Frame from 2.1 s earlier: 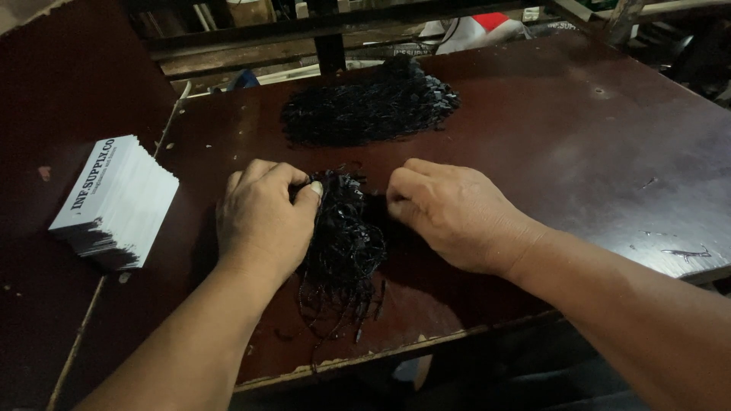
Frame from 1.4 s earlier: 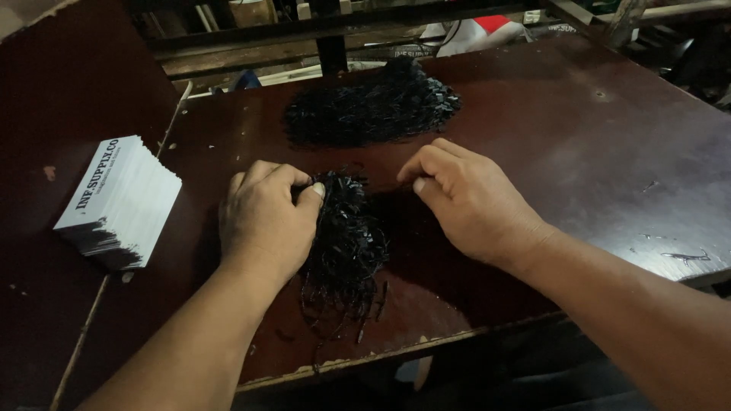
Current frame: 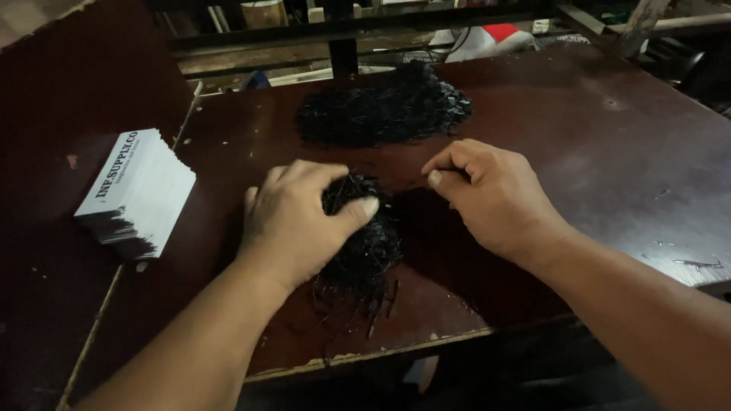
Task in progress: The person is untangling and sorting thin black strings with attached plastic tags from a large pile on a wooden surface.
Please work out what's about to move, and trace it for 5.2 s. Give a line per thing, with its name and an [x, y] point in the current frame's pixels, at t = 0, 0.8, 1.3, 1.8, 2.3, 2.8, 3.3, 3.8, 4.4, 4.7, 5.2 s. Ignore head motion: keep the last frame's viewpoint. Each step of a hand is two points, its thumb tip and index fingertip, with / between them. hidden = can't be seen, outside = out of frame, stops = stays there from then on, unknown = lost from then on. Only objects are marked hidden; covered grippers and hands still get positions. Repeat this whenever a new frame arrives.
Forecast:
thin black string with plastic tag: [402, 190] [401, 138] [439, 171] [404, 149] [396, 155] [388, 142] [381, 143] [381, 144] hidden hidden hidden
left hand: [370, 202]/[346, 175] [401, 177]/[422, 141] [368, 203]/[376, 195] [406, 173]/[382, 102] [301, 156]/[309, 171] [311, 132]/[311, 145] [305, 146]/[306, 156] [303, 140]/[309, 151] [303, 166]/[303, 170] [344, 209]/[329, 182] [338, 205]/[322, 184]
right hand: [440, 174]/[429, 178] [409, 123]/[409, 129] [516, 106]/[513, 105] [427, 147]/[421, 151] [484, 126]/[485, 129] [473, 134]/[466, 138] [460, 134]/[462, 139] [454, 129]/[464, 135] [435, 167]/[434, 160] [391, 239]/[382, 216] [401, 215]/[406, 214]

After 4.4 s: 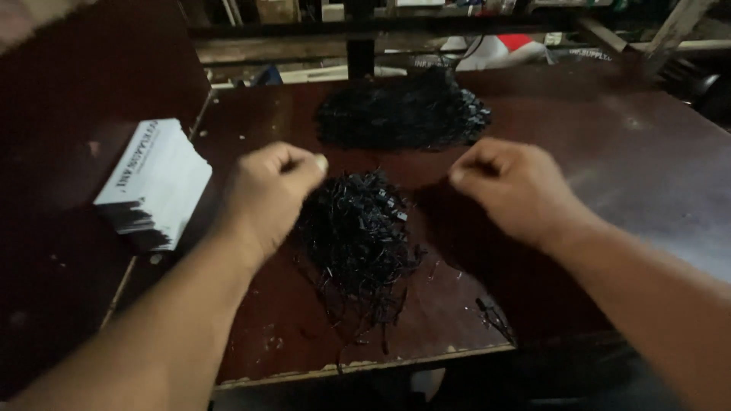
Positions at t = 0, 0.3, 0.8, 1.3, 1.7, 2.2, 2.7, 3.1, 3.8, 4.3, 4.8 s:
thin black string with plastic tag: hidden hidden [407, 216] [419, 205] [421, 198] [420, 202] [417, 194] [452, 140] [419, 158] [404, 149] [400, 146]
left hand: [327, 168]/[324, 171] [363, 213]/[349, 185] [357, 208]/[341, 186] [357, 208]/[340, 187] [357, 207]/[342, 189] [356, 207]/[341, 186] [348, 166]/[331, 142] [417, 154]/[416, 168] [330, 155]/[322, 179] [327, 139]/[322, 157] [323, 137]/[321, 153]
right hand: [456, 177]/[455, 169] [411, 247]/[402, 223] [421, 223]/[425, 222] [443, 189]/[439, 202] [454, 177]/[448, 196] [450, 188]/[442, 196] [458, 184]/[445, 174] [494, 103]/[491, 115] [504, 152]/[501, 155] [489, 145]/[487, 156] [480, 141]/[481, 150]

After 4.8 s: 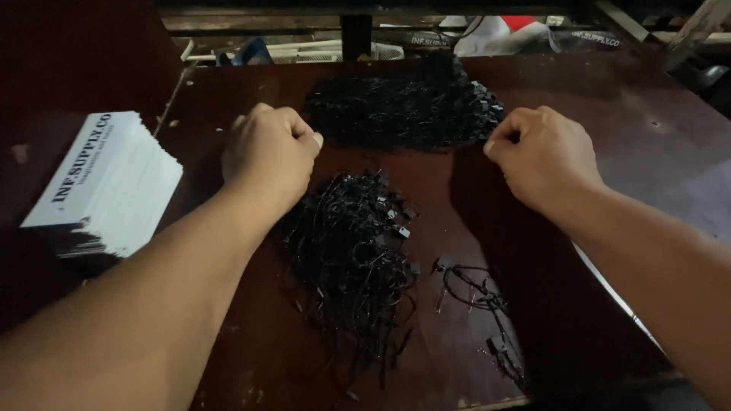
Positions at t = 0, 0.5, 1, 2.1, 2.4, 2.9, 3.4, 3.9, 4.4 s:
thin black string with plastic tag: hidden hidden hidden [441, 188] [467, 183] [463, 177] [457, 175] [489, 189] [432, 182]
left hand: [314, 133]/[311, 152] [315, 124]/[313, 143] [320, 166]/[315, 184] [469, 204]/[467, 164] [397, 203]/[407, 222] [327, 229]/[360, 200] [450, 225]/[439, 123] [482, 232]/[484, 246] [333, 192]/[329, 221]
right hand: [492, 143]/[492, 153] [492, 131]/[489, 146] [438, 205]/[430, 202] [450, 171]/[420, 161] [534, 158]/[526, 167] [569, 150]/[556, 155] [489, 174]/[471, 154] [496, 145]/[490, 143] [534, 173]/[522, 174]

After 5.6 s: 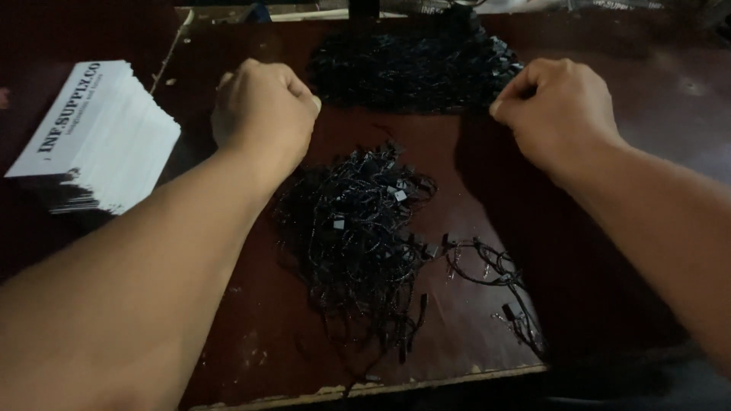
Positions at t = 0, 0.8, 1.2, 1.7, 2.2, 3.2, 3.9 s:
thin black string with plastic tag: hidden hidden hidden hidden [411, 177] [416, 173] [429, 169]
left hand: [305, 97]/[312, 112] [391, 199]/[358, 147] [338, 180]/[345, 148] [368, 197]/[371, 156] [359, 192]/[355, 157] [341, 150]/[333, 111] [302, 65]/[290, 47]
right hand: [501, 107]/[501, 113] [428, 190]/[412, 155] [435, 188]/[412, 149] [426, 195]/[398, 170] [435, 185]/[421, 173] [440, 178]/[442, 156] [454, 164]/[456, 165]

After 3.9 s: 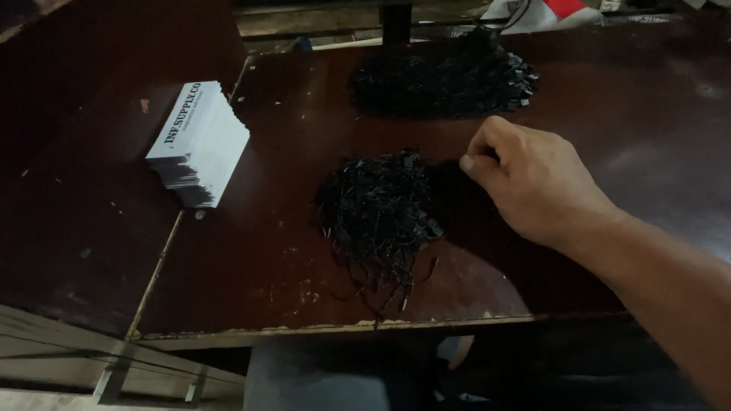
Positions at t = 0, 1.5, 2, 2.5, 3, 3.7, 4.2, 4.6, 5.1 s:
thin black string with plastic tag: [445, 167] [483, 145] [518, 124] [507, 137] [493, 133] [442, 135] [436, 148] [429, 132] [436, 120]
left hand: [345, 84]/[337, 72] [396, 164]/[408, 167] [438, 130]/[466, 117] [440, 145]/[430, 82] [465, 144]/[456, 94] [351, 124]/[358, 149] [337, 149]/[349, 160] [342, 121]/[345, 136] [348, 121]/[351, 130]
right hand: [466, 161]/[469, 163] [572, 122]/[568, 117] [579, 115]/[579, 124] [557, 135]/[544, 124] [523, 128]/[519, 123] [536, 138]/[535, 138] [537, 139]/[532, 150] [528, 135]/[528, 141] [528, 116]/[526, 129]

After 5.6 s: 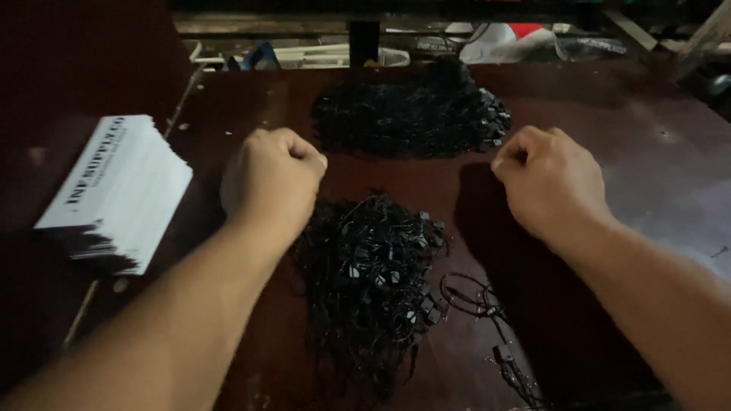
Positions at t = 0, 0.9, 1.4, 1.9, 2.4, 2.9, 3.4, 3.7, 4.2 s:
thin black string with plastic tag: hidden hidden hidden hidden [412, 209] [439, 191] [444, 183] [458, 179] [468, 163]
left hand: [310, 159]/[316, 174] [319, 151]/[313, 162] [316, 150]/[316, 159] [328, 124]/[325, 142] [392, 197]/[381, 202] [432, 201]/[427, 190] [431, 195]/[425, 184] [480, 201]/[477, 156] [419, 186]/[424, 211]
right hand: [505, 159]/[500, 171] [501, 163]/[504, 164] [499, 154]/[512, 161] [519, 141]/[518, 147] [438, 214]/[438, 214] [461, 194]/[459, 186] [473, 178]/[457, 182] [473, 178]/[468, 170] [518, 140]/[515, 136]

